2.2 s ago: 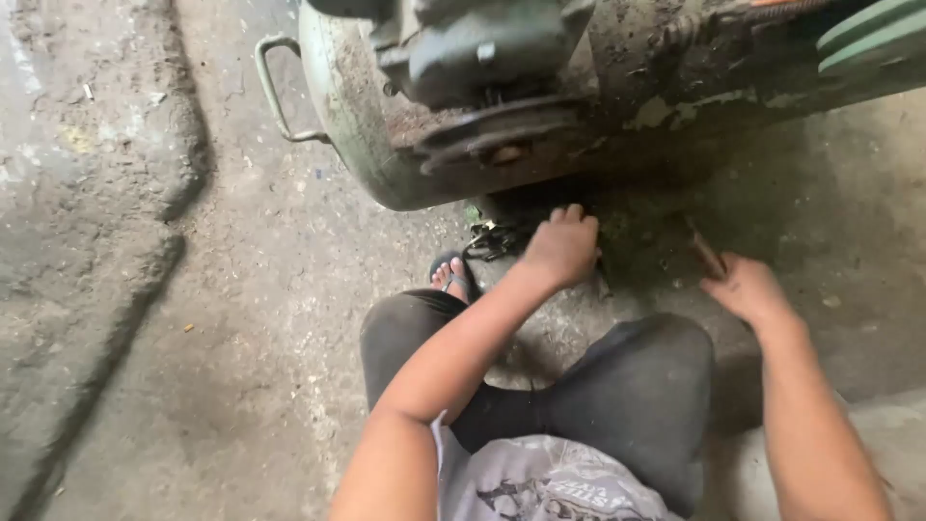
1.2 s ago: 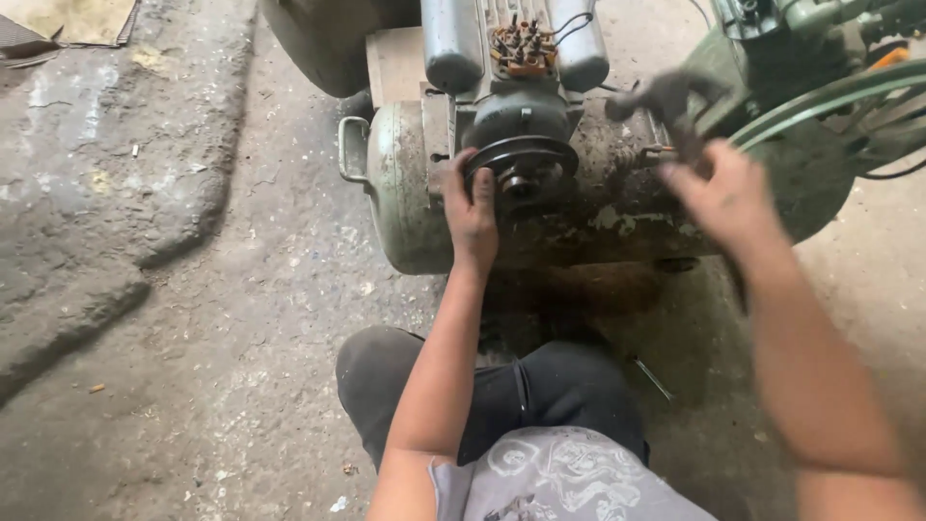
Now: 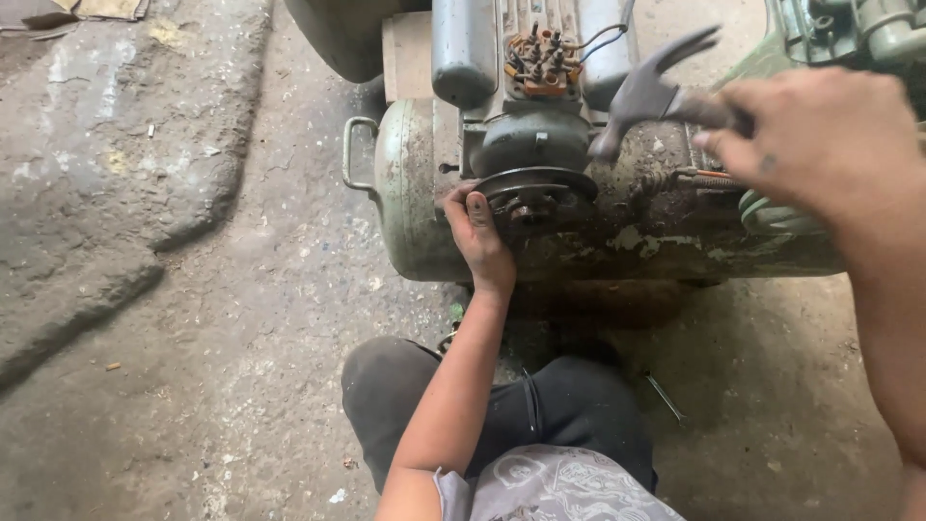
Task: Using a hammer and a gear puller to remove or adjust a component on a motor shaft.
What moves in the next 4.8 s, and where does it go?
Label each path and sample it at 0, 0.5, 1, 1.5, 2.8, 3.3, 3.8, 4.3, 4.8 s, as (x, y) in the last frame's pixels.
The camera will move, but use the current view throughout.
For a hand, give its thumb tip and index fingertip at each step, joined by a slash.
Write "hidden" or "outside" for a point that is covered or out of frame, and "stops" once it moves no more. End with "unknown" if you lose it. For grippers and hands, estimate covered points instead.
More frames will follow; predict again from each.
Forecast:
claw hammer with wooden handle: (723, 113) (724, 127) (742, 445) hidden hidden hidden hidden hidden hidden
three-jaw metal gear puller: (451, 339) (451, 339) (451, 339) (451, 339) (553, 327) (597, 314) (538, 294) (529, 254) (527, 281)
left hand: (471, 198)/(478, 187) (472, 201)/(480, 191) (454, 210)/(447, 184) (502, 258)/(507, 251) (549, 343)/(547, 341) (561, 383)/(532, 297) (518, 290)/(523, 288) (497, 240)/(508, 240) (498, 262)/(504, 271)
right hand: (696, 138)/(742, 128) (715, 148)/(736, 114) (686, 400)/(708, 416) (645, 441)/(650, 451) (600, 320)/(613, 325) (593, 334)/(594, 275) (572, 302)/(573, 261) (563, 258)/(566, 232) (525, 310)/(541, 291)

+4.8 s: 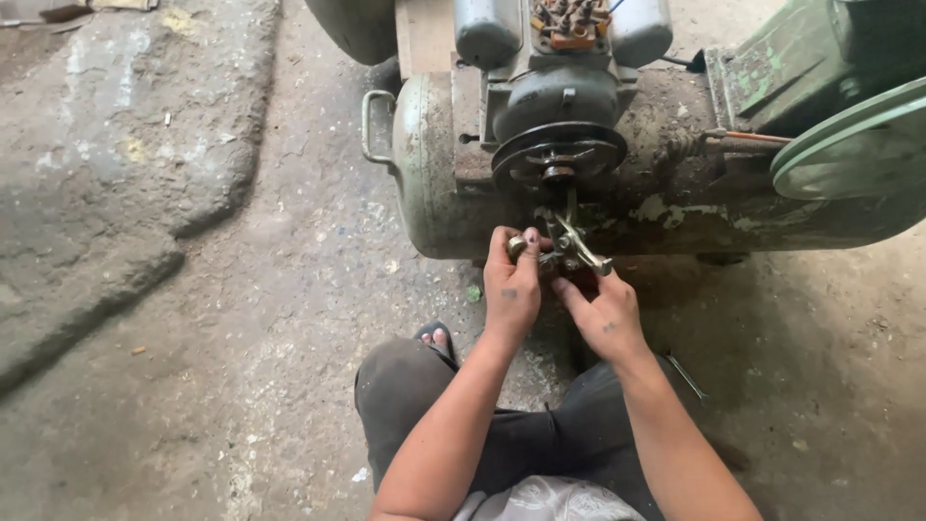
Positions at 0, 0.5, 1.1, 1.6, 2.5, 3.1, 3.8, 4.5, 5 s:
three-jaw metal gear puller: (558, 252) (551, 240) (551, 229) (550, 222) (556, 211) (551, 218) (553, 233) (542, 229) (543, 233)
left hand: (530, 231)/(536, 241) (525, 216)/(518, 222) (545, 212)/(548, 221) (532, 204)/(534, 208) (531, 194)/(531, 193) (518, 189)/(529, 195) (526, 184)/(566, 198) (529, 193)/(567, 193) (527, 184)/(556, 186)
right hand: (556, 282)/(572, 263) (601, 240)/(601, 219) (574, 203)/(574, 185) (578, 237)/(570, 259) (580, 253)/(576, 256) (570, 250)/(549, 262) (554, 268)/(556, 266) (563, 255)/(572, 245) (555, 267)/(557, 264)

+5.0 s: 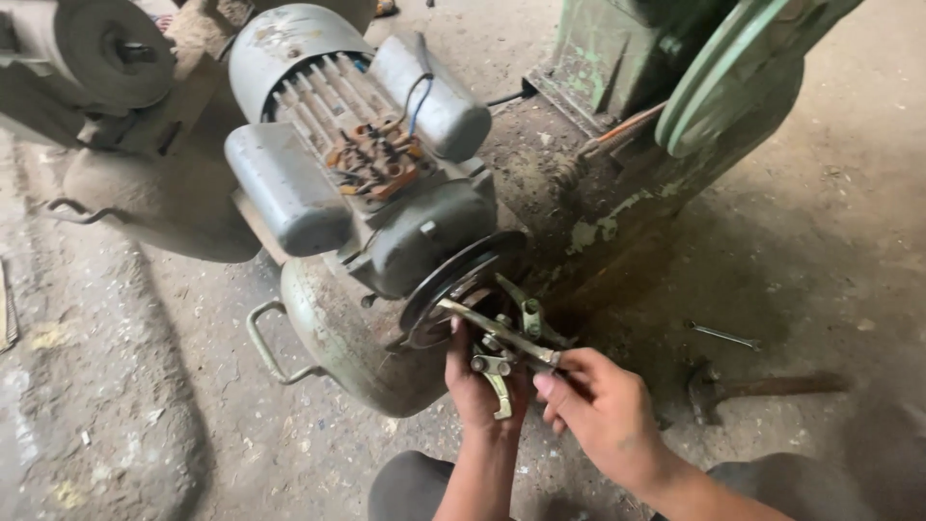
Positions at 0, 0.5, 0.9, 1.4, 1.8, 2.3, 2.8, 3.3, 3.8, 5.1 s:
left hand: (457, 319)/(486, 298) (460, 320)/(477, 317) (454, 322)/(481, 301) (454, 320)/(477, 308) (479, 331)/(480, 313) (483, 335)/(483, 311) (487, 334)/(479, 324) (485, 332)/(478, 321) (467, 340)/(493, 340) (460, 329)/(478, 337)
right hand: (542, 381)/(542, 373) (548, 387)/(543, 380) (550, 367)/(533, 403) (549, 365)/(533, 393) (551, 365)/(532, 401) (550, 374)/(536, 402) (537, 398)/(524, 405) (551, 375)/(517, 396) (535, 404)/(536, 370) (535, 371)/(533, 385)

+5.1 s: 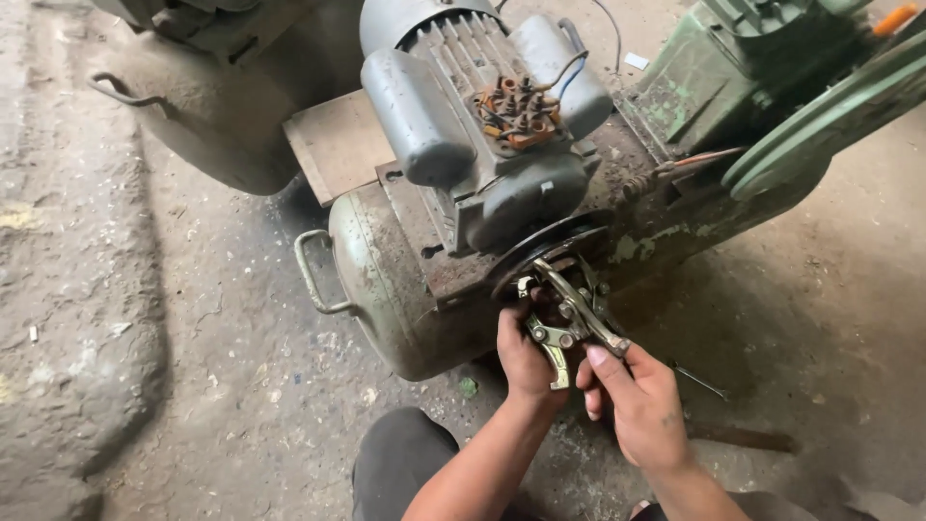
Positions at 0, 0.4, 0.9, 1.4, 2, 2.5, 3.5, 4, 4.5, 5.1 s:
three-jaw metal gear puller: (570, 318) (583, 323) (581, 316) (573, 315) (573, 322) (577, 312) (580, 312) (577, 320) (585, 325) (587, 330)
left hand: (523, 298)/(543, 309) (564, 335)/(597, 349) (533, 318)/(539, 322) (531, 302)/(554, 311) (535, 295)/(576, 274) (540, 293)/(577, 266) (539, 302)/(589, 267) (542, 306)/(565, 327) (545, 314)/(567, 330) (545, 316)/(568, 330)
right hand: (596, 350)/(587, 364) (606, 344)/(602, 353) (602, 346)/(592, 353) (592, 367)/(584, 354) (618, 327)/(618, 307) (636, 304)/(634, 278) (613, 376)/(652, 345) (589, 322)/(611, 318) (607, 388)/(643, 373) (627, 386)/(632, 374)

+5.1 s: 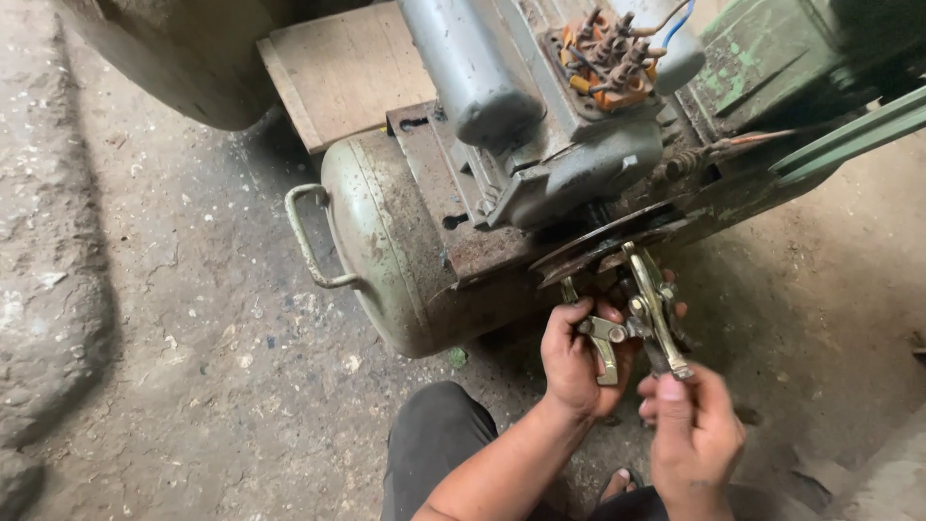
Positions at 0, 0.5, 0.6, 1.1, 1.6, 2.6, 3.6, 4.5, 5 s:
right hand: (670, 383)/(670, 369) (675, 379)/(648, 400) (675, 378)/(649, 393) (674, 374)/(650, 384) (641, 368)/(679, 365) (661, 374)/(666, 376) (640, 362)/(671, 366) (691, 354)/(646, 374) (631, 363)/(663, 358)

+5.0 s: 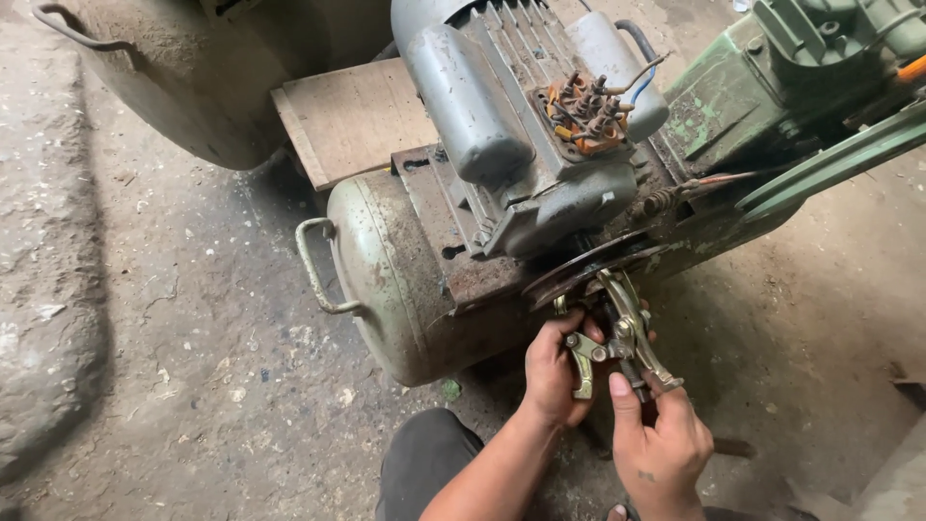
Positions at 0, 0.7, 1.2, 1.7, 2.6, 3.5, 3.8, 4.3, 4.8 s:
three-jaw metal gear puller: (613, 340) (615, 341) (614, 344) (615, 342) (614, 332) (600, 327) (596, 331) (610, 340) (608, 333)
left hand: (577, 313)/(595, 343) (570, 320)/(589, 336) (578, 324)/(590, 320) (586, 326)/(618, 280) (590, 322)/(594, 330) (578, 299)/(585, 300) (561, 299)/(569, 297) (573, 311)/(577, 305) (554, 313)/(573, 328)
right hand: (618, 385)/(648, 380) (621, 390)/(647, 376) (603, 398)/(642, 373) (676, 416)/(677, 380) (677, 438)/(661, 420) (623, 368)/(636, 373) (610, 380)/(624, 385) (667, 344)/(657, 345) (657, 331)/(656, 345)

